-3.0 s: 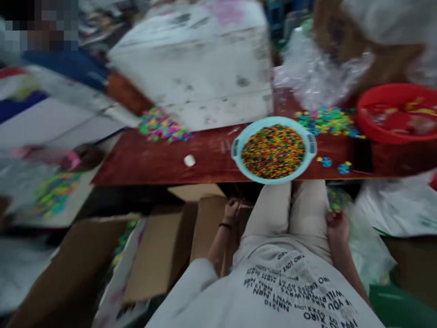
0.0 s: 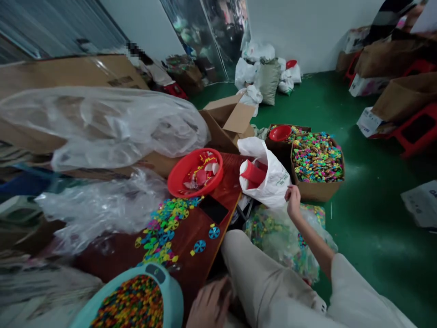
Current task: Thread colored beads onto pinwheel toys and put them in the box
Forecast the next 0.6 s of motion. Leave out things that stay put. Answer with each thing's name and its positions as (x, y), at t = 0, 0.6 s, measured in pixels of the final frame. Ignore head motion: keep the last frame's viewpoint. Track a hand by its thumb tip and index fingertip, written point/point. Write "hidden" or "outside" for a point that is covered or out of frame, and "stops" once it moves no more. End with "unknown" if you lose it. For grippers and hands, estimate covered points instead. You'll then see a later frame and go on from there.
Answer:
left hand: (222, 296)/(231, 276) (223, 256)/(223, 233)
right hand: (293, 185)/(286, 189) (253, 238)/(257, 250)

